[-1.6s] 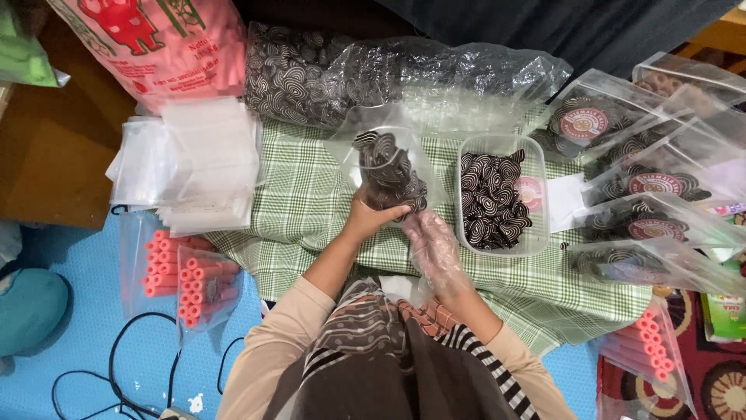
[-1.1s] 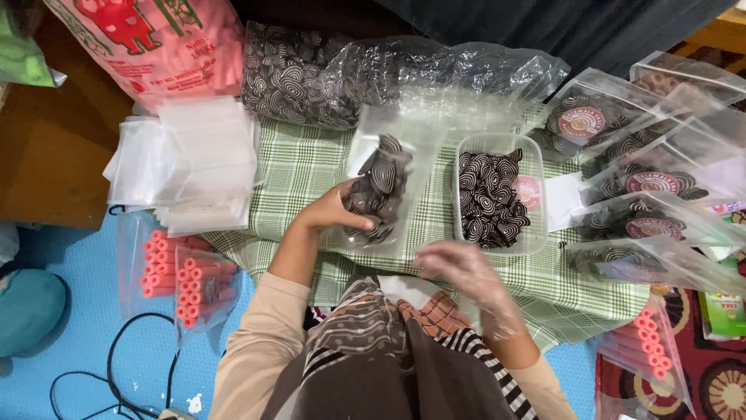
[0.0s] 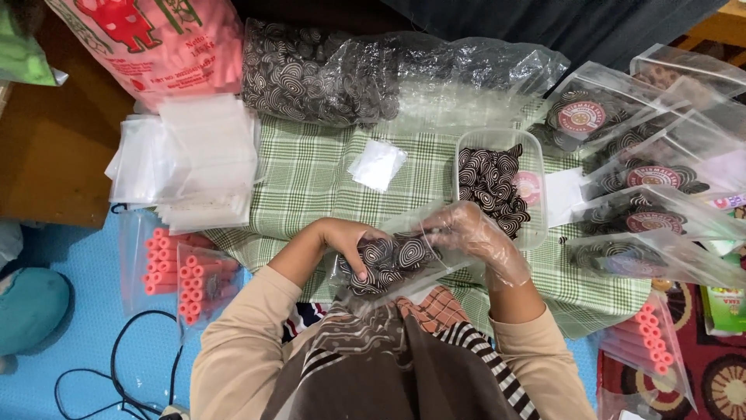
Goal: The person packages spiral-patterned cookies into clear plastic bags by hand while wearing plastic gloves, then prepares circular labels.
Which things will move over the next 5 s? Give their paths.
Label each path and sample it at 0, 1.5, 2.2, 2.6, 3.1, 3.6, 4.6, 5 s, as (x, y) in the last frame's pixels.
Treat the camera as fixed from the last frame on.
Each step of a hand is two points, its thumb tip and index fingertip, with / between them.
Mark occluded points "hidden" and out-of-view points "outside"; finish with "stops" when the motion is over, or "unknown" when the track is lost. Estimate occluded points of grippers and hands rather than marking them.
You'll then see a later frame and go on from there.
clear bag of spiral cookies without a label: (394, 258) (398, 180) (423, 160) (430, 162) (416, 170) stops
left hand: (360, 273)/(390, 250) (415, 216)/(394, 174) (428, 194)/(425, 156) (428, 199)/(424, 165) (409, 205)/(406, 161) (354, 170)/(360, 147) (339, 155)/(335, 156) (347, 159)/(339, 147)
right hand: (419, 243)/(416, 228) (443, 207)/(459, 177) (449, 221)/(457, 218) (446, 218)/(457, 211) (439, 213)/(446, 204) (554, 181)/(554, 179) (510, 179)/(520, 196) (507, 178)/(516, 192)

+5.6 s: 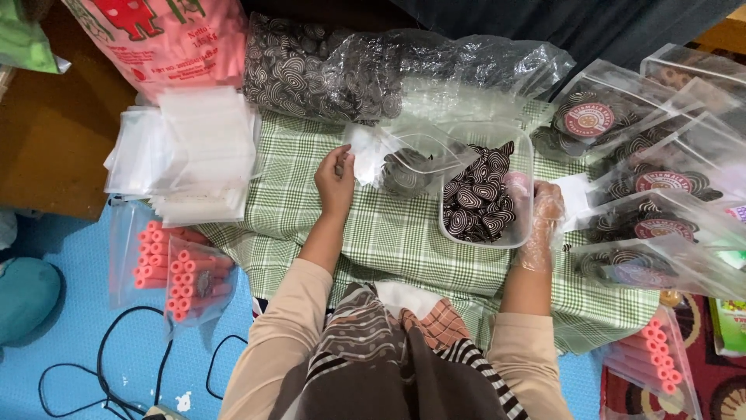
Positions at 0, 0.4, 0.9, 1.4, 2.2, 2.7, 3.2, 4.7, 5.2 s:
round red and white label: hidden hidden hidden hidden (529, 187) (493, 210) (445, 208) (421, 238) (413, 245)
small clear plastic sleeve: hidden hidden hidden (348, 143) (347, 156) (401, 242) (396, 236) (413, 238) (414, 244)
left hand: (352, 157)/(349, 147) (360, 179)/(355, 181) (369, 182)/(364, 182) (345, 149)/(344, 153) (358, 167)/(341, 146) (417, 234)/(420, 228) (416, 217)/(412, 219) (411, 233)/(414, 221) (412, 242)/(416, 228)
right hand: (513, 181)/(522, 192) (516, 186)/(531, 177) (532, 178)/(536, 182) (523, 185)/(529, 187) (546, 183)/(548, 183) (483, 208)/(509, 202) (444, 209)/(459, 184) (425, 247)/(433, 244) (421, 251)/(431, 248)

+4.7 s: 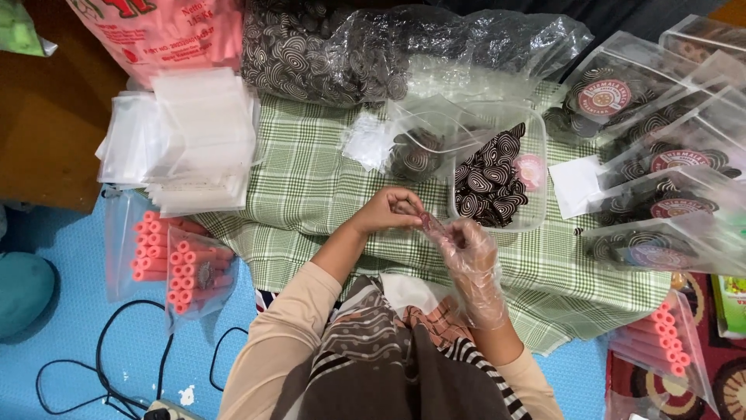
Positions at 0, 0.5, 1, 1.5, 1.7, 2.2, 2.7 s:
round red and white label: (431, 226) (423, 233) (421, 232) (416, 232) stops
left hand: (420, 221)/(423, 209) (422, 230)/(426, 216) (425, 233)/(429, 217) stops

